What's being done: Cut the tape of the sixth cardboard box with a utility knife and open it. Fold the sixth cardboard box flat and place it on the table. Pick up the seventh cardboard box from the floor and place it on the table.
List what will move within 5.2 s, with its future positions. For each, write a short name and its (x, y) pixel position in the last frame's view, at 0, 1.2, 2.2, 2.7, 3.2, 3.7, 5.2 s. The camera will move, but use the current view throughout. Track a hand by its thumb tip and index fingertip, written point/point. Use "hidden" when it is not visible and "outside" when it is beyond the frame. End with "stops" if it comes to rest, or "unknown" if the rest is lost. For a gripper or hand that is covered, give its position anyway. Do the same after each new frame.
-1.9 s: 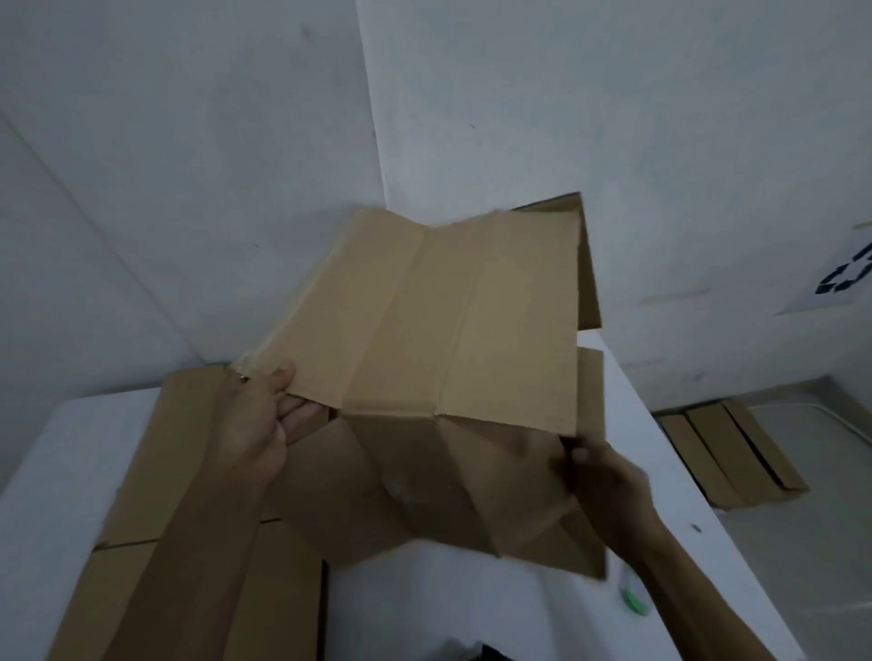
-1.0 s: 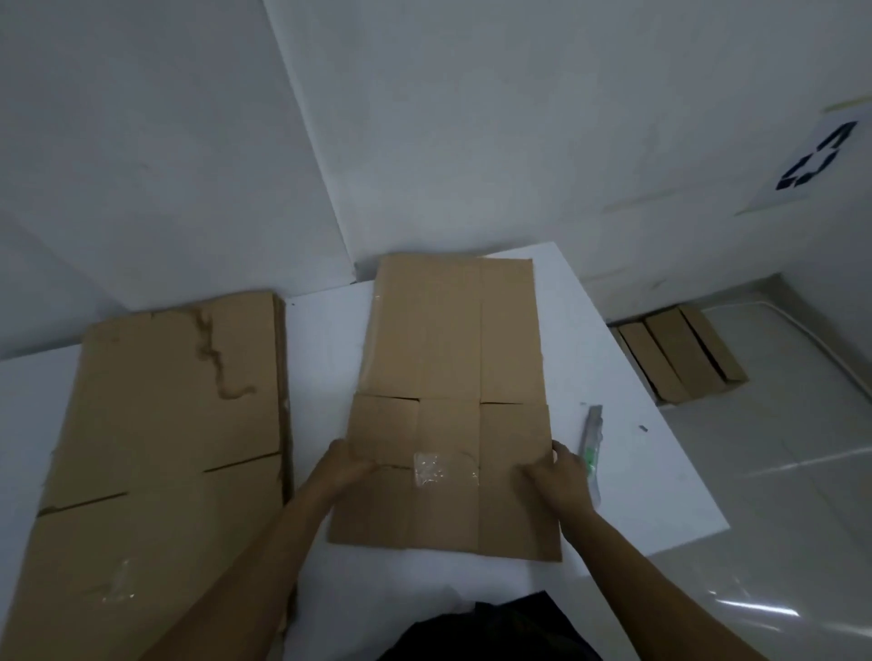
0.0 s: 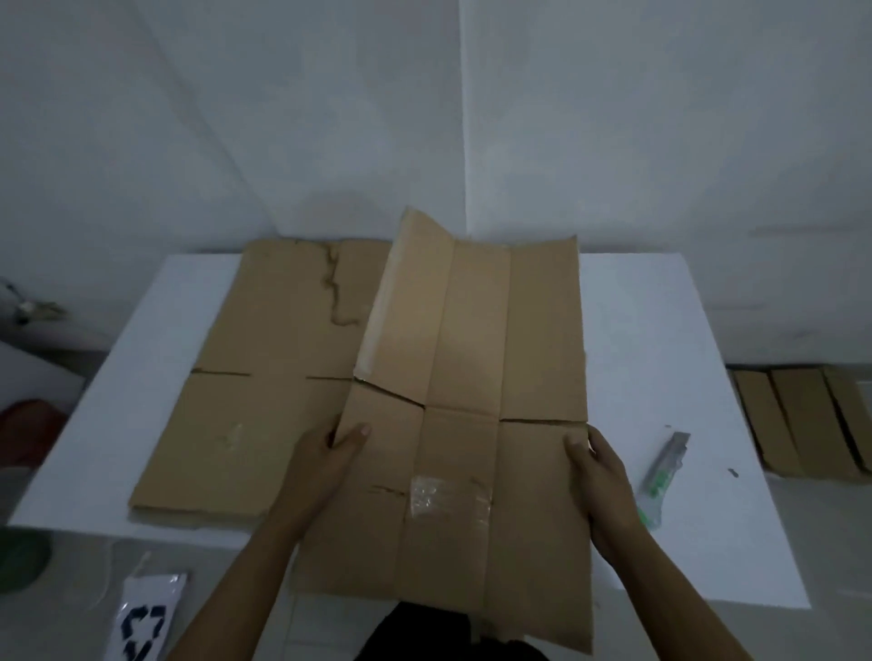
plain brown cardboard box with tape patch: (461, 420) (275, 386) (300, 371) stops
left hand: (364, 427)/(370, 423) (178, 452)/(173, 424) (302, 453)/(322, 426) (631, 576)/(642, 556) outside outside (672, 416)/(666, 423)
right hand: (572, 433)/(556, 422) (311, 434)/(346, 417) (446, 501)/(461, 484) outside outside outside (728, 422)/(718, 428)

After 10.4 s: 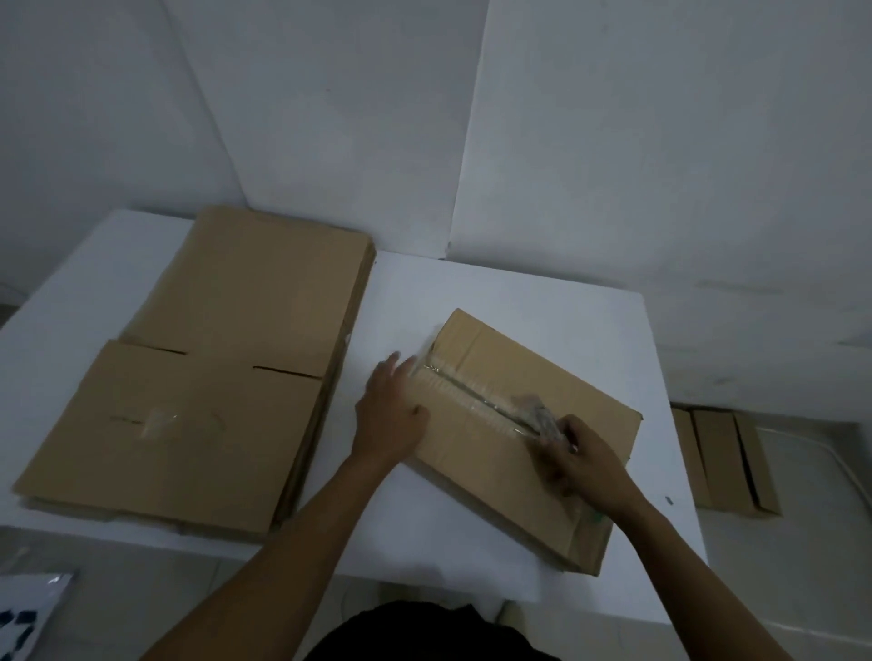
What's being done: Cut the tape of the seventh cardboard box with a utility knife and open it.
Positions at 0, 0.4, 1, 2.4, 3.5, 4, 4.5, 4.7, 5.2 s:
taped cardboard box marked pico with green print inside: (515, 433) (509, 435) (504, 437) (508, 433) (522, 431) (531, 432) stops
green and clear utility knife: (553, 439) (511, 403) (438, 372) (561, 448) (708, 566) (676, 562) (674, 542) (680, 536) (691, 562)
left hand: (419, 408)/(413, 357) (455, 418)/(411, 359) (456, 417)/(410, 360) (515, 435)/(524, 397) (598, 436)/(591, 396) (628, 450)/(605, 386) (633, 445)/(604, 393) (633, 445)/(602, 399) (638, 434)/(611, 385)
right hand: (542, 437)/(549, 445) (512, 405)/(517, 415) (442, 366)/(457, 371) (568, 441)/(569, 449) (674, 518)/(668, 540) (649, 509)/(635, 527) (639, 488)/(631, 507) (644, 487)/(635, 505) (650, 512)/(643, 541)

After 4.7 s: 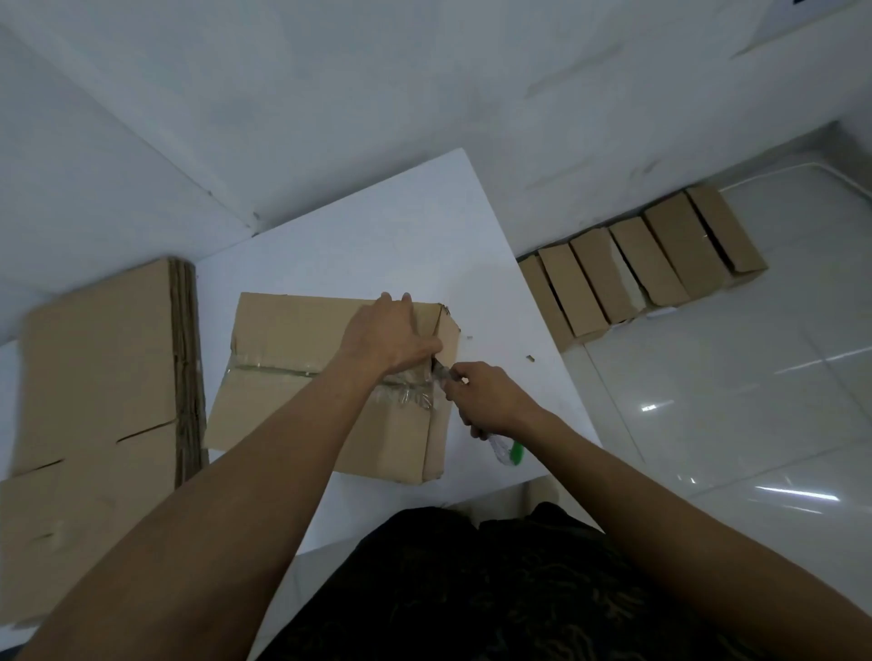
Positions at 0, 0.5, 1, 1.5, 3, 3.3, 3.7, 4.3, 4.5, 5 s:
taped cardboard box marked pico with green print inside: (334, 383) (329, 385) (328, 387) (324, 383) (330, 370) (295, 386) (260, 385) stops
green and clear utility knife: (477, 413) (477, 439) (470, 423) (472, 403) (382, 495) (273, 440) (278, 467) (308, 501) (310, 501) (309, 480)
left hand: (435, 339)/(406, 305) (432, 327)/(404, 287) (436, 441)/(383, 379) (417, 437)/(399, 426) (302, 355)/(260, 291) (244, 397)/(217, 404) (247, 437)/(273, 467) (374, 375)/(352, 316) (373, 372)/(361, 305) (369, 359)/(363, 303)
right hand: (448, 378)/(452, 396) (446, 404)/(459, 430) (469, 419)/(467, 409) (444, 418)/(446, 395) (434, 420)/(422, 426) (365, 363)/(366, 374) (351, 409)/(361, 403) (367, 431)/(355, 454) (364, 427)/(351, 454) (356, 410)/(346, 436)

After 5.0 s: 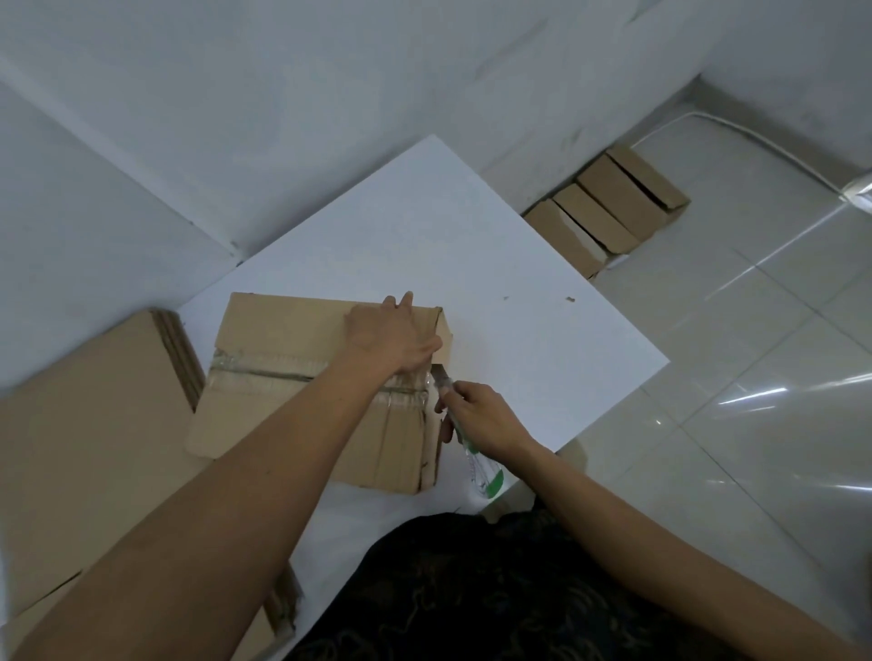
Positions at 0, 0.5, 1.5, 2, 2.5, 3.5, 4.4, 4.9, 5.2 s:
taped cardboard box marked pico with green print inside: (324, 388) (319, 389) (310, 389) (314, 385) (326, 368) (318, 377) (345, 364) (316, 383) (318, 382)
green and clear utility knife: (467, 433) (471, 459) (478, 407) (509, 327) (483, 405) stops
left hand: (434, 332)/(405, 284) (436, 337)/(401, 287) (417, 463)/(399, 443) (422, 462)/(397, 402) (345, 483)/(371, 436) (356, 463)/(318, 418) (358, 436)/(285, 416) (266, 496)/(237, 449) (296, 437)/(263, 409)
right hand: (443, 383)/(439, 413) (441, 414)/(440, 443) (436, 420)/(443, 406) (515, 356)/(508, 323) (438, 366)/(437, 314) (417, 427)/(383, 377) (392, 429)/(409, 360) (394, 432)/(409, 357) (436, 411)/(419, 342)

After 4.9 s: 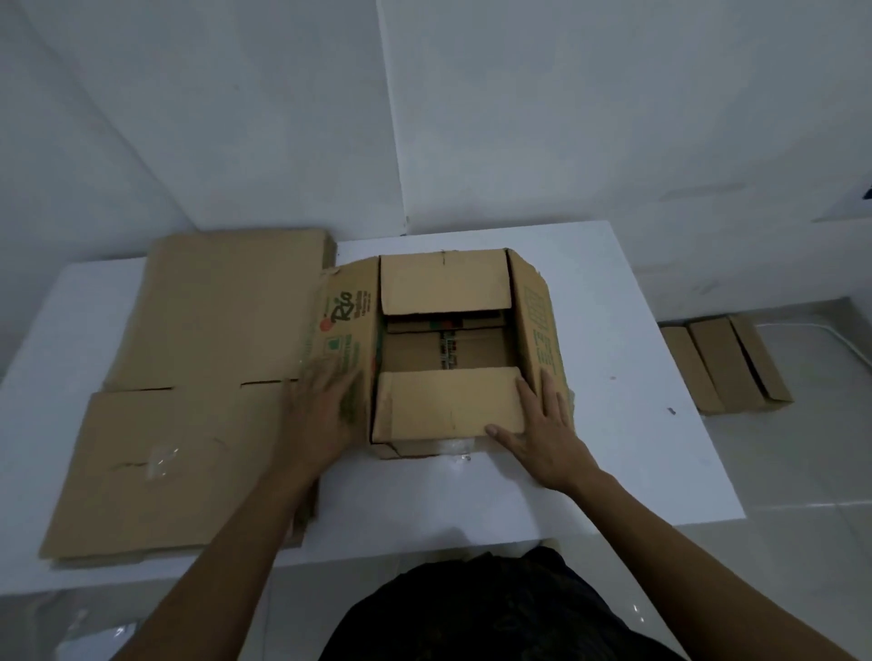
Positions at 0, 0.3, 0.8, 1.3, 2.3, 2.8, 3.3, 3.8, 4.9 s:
taped cardboard box marked pico with green print inside: (444, 352) (443, 352) (436, 365) (431, 363) (439, 347) (437, 350) (509, 328) (449, 325) (422, 305)
left hand: (355, 415)/(353, 366) (401, 384)/(383, 349) (432, 457)/(442, 430) (440, 377)/(431, 355) (488, 296)/(457, 256) (529, 373)/(522, 362) (507, 325)/(462, 322) (405, 327)/(412, 336) (344, 304)/(355, 312)
right hand: (489, 425)/(522, 376) (528, 430)/(542, 368) (545, 367)/(536, 357) (505, 447)/(506, 377) (565, 380)/(587, 356) (571, 404)/(575, 381) (523, 361)/(515, 300) (530, 346)/(515, 338) (440, 223)/(469, 179)

